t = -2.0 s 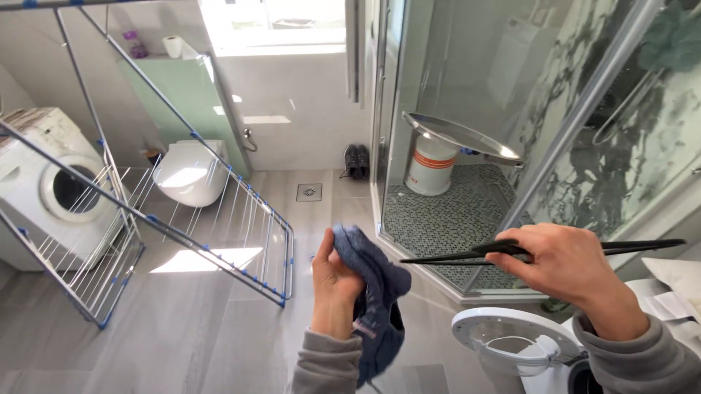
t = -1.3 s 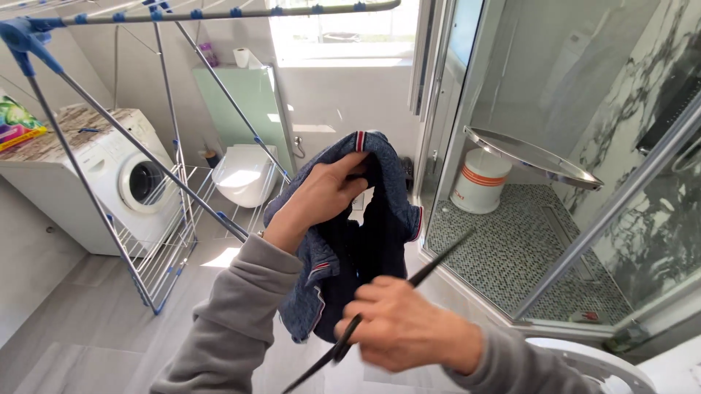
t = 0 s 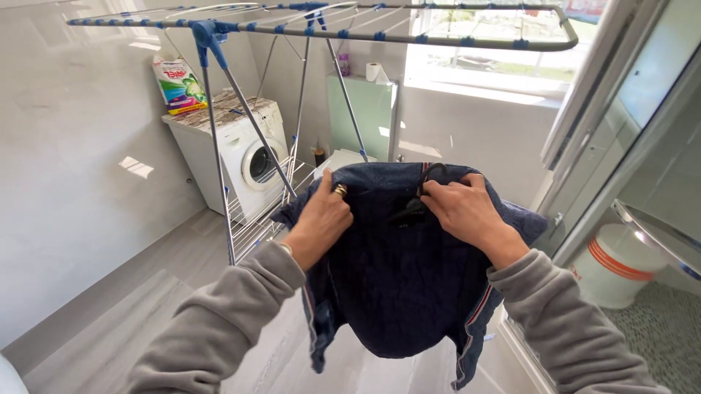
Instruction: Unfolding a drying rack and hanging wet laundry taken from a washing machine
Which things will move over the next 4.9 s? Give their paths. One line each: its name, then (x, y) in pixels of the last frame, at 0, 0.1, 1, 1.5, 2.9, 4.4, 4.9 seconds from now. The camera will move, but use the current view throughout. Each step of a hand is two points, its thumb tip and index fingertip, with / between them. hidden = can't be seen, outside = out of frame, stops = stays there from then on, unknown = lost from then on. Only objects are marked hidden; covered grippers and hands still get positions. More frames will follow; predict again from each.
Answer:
blue quilted vest: (400, 263) (410, 256) (294, 230) (184, 219) (68, 161) (100, 86) (112, 93)
black plastic clothes hanger: (422, 202) (425, 193) (312, 152) (186, 140) (66, 102) (100, 23) (113, 34)
left hand: (337, 216)/(336, 220) (351, 219)/(348, 227) (266, 204)/(265, 183) (169, 179)/(162, 185) (56, 138)/(52, 143) (84, 48)/(86, 46) (104, 64)/(103, 60)
right hand: (425, 196)/(431, 190) (421, 182)/(430, 178) (293, 127)/(310, 130) (200, 136)/(197, 122) (48, 80)/(66, 89) (127, 119)/(134, 119) (115, 125)/(124, 125)

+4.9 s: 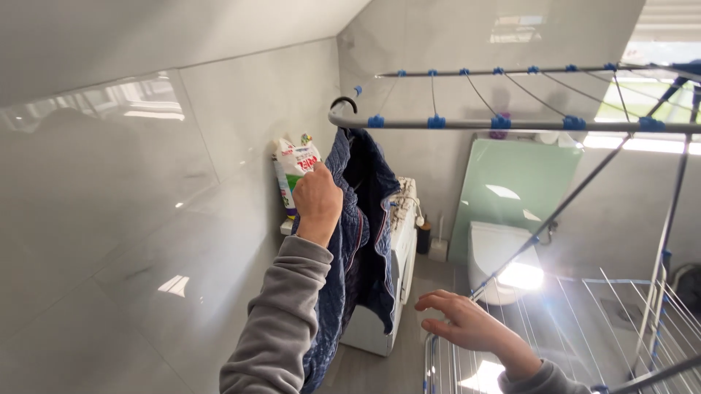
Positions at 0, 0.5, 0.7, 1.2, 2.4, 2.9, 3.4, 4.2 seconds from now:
blue quilted vest: (350, 241) (363, 252) (357, 246) (499, 291) stops
grey and blue folding drying rack: (597, 213) (597, 213) (597, 213) (597, 213) (658, 252) (698, 260) (697, 260) outside
left hand: (323, 186)/(322, 178) (342, 212)/(320, 206) (341, 217)/(320, 213) (430, 285)/(408, 261) (588, 393)/(583, 391) outside outside outside
right hand: (422, 324)/(415, 313) (423, 356)/(417, 347) (448, 371)/(440, 359) outside outside outside outside outside

